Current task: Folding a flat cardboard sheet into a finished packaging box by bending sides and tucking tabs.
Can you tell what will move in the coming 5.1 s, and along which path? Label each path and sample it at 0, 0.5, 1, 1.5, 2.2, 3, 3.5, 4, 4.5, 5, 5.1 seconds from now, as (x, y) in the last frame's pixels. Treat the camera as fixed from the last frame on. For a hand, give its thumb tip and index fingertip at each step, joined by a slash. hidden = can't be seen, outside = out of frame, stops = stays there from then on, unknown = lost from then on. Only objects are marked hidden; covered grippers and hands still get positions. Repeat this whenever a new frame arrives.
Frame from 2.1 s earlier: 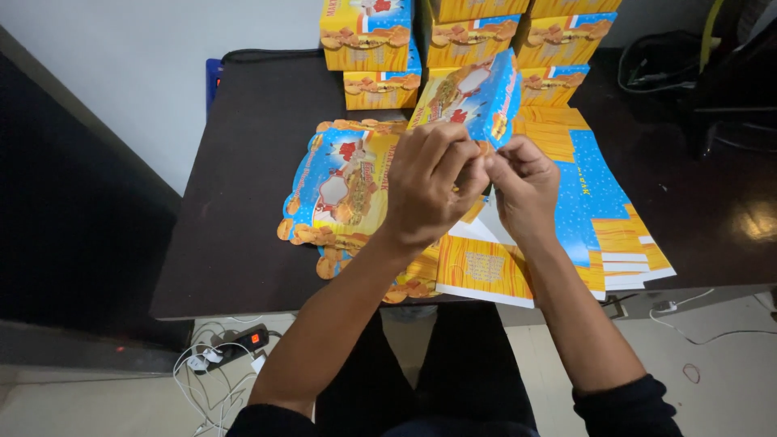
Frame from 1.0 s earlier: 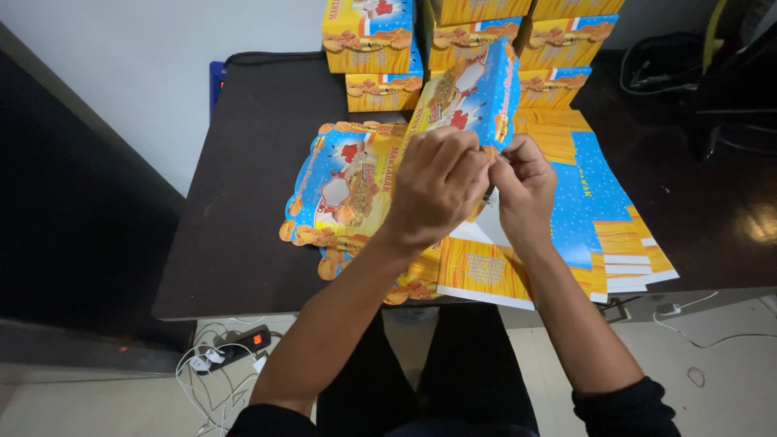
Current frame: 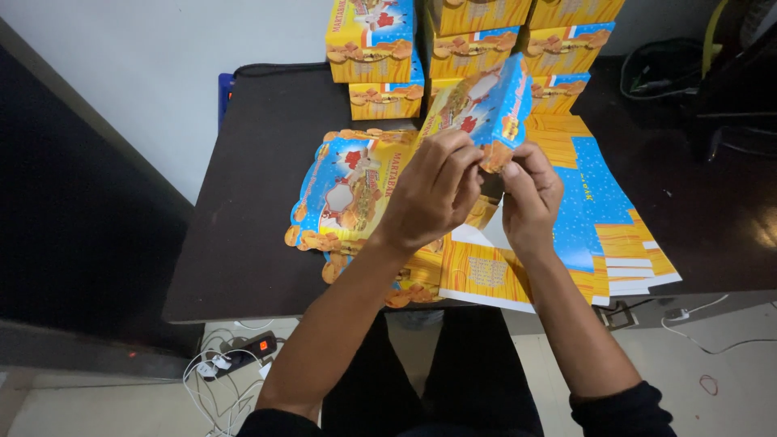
right hand: (507, 166)/(500, 162) (503, 153)/(515, 149) (487, 160)/(495, 165) (489, 160)/(497, 160) (495, 163)/(509, 157) (490, 171)/(498, 165) (489, 167)/(502, 162) (478, 163)/(492, 165) (482, 165)/(495, 166) (488, 163)/(501, 161) (487, 158)/(501, 152)

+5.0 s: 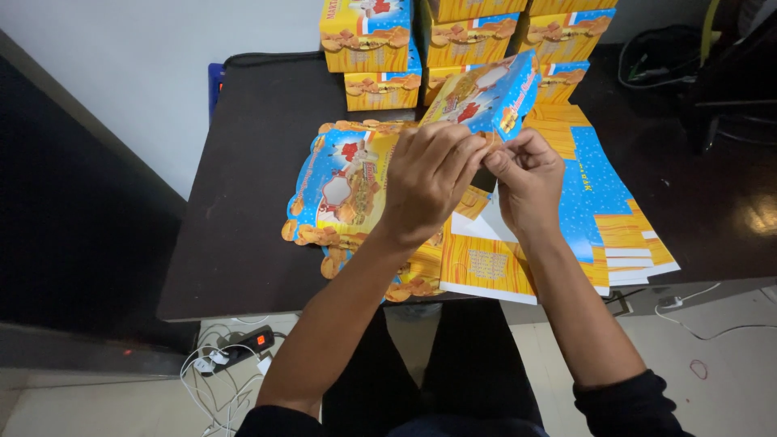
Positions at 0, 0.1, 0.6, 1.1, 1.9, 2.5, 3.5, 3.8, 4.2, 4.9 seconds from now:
yellow and blue cardboard box: (477, 125) (477, 124) (480, 125) (482, 127) (474, 124) (471, 125) (487, 126) (496, 128) (497, 128) (490, 126)
left hand: (490, 148)/(488, 136) (490, 150)/(488, 138) (490, 155)/(489, 145) (487, 151)/(486, 144) (492, 155)/(488, 145) (497, 156)/(493, 144) (489, 159)/(509, 147) (481, 160)/(498, 147) (482, 161)/(489, 147) (495, 164)/(478, 158)

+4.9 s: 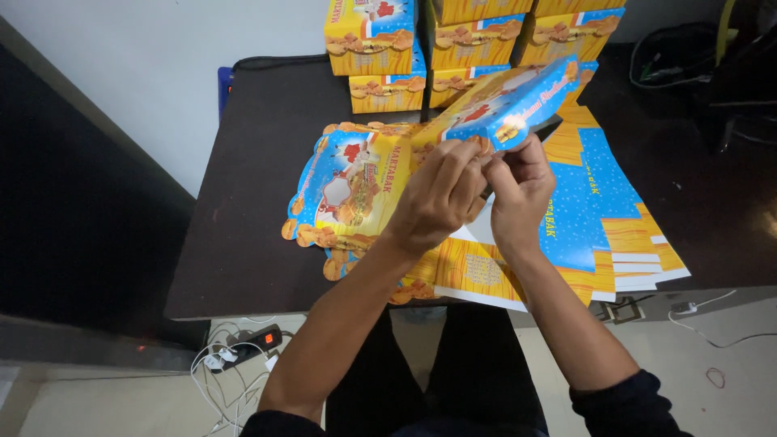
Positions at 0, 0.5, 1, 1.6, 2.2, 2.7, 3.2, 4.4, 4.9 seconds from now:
yellow and blue cardboard box: (490, 129) (488, 129) (487, 126) (483, 126) (482, 129) (462, 125) (462, 127) (478, 128) (563, 128)
left hand: (494, 167)/(478, 161) (488, 158)/(473, 160) (491, 160)/(478, 159) (466, 140)/(474, 108) (489, 154)/(506, 125) (494, 161)/(505, 143) (489, 152)/(492, 134) (471, 158)/(480, 126) (481, 154)/(481, 108)
right hand: (493, 162)/(496, 159) (482, 158)/(490, 160) (489, 154)/(493, 160) (495, 153)/(500, 145) (497, 145)/(501, 136) (507, 160)/(508, 153) (510, 145)/(507, 143) (491, 148)/(498, 144) (485, 139)/(493, 151)

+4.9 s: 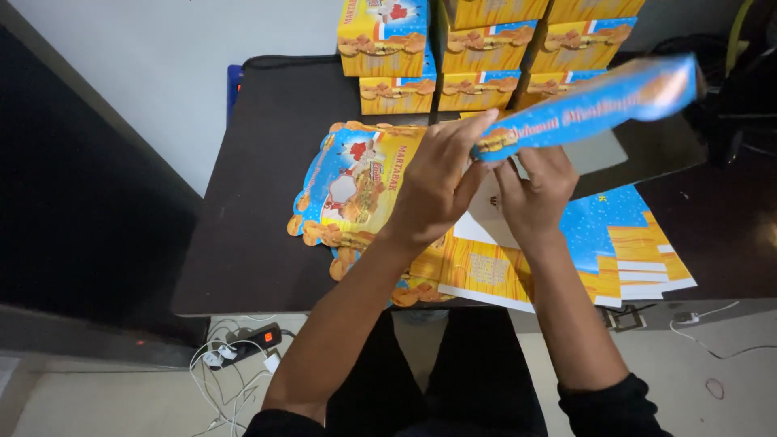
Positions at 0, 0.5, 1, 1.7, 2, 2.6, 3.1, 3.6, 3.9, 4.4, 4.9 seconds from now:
yellow and blue cardboard box: (577, 136) (578, 162) (584, 154) (564, 121) (558, 124) (465, 143) (461, 158) (470, 151) (480, 135) (470, 135) (478, 135)
left hand: (494, 159)/(496, 113) (490, 151)/(489, 119) (487, 154)/(501, 118) (470, 147)/(475, 95) (455, 140)/(455, 96) (366, 127)/(372, 78) (366, 133)/(388, 71) (388, 131)/(424, 89) (420, 171)/(453, 115) (440, 174)/(434, 139) (427, 162)/(463, 119)
right hand: (497, 144)/(504, 156) (487, 153)/(497, 160) (497, 159)/(504, 170) (480, 155)/(481, 136) (480, 153)/(502, 128) (554, 144)/(530, 141) (545, 147)/(545, 84) (530, 156)/(533, 112) (542, 163)/(544, 107) (514, 172)/(519, 117) (532, 153)/(534, 120)

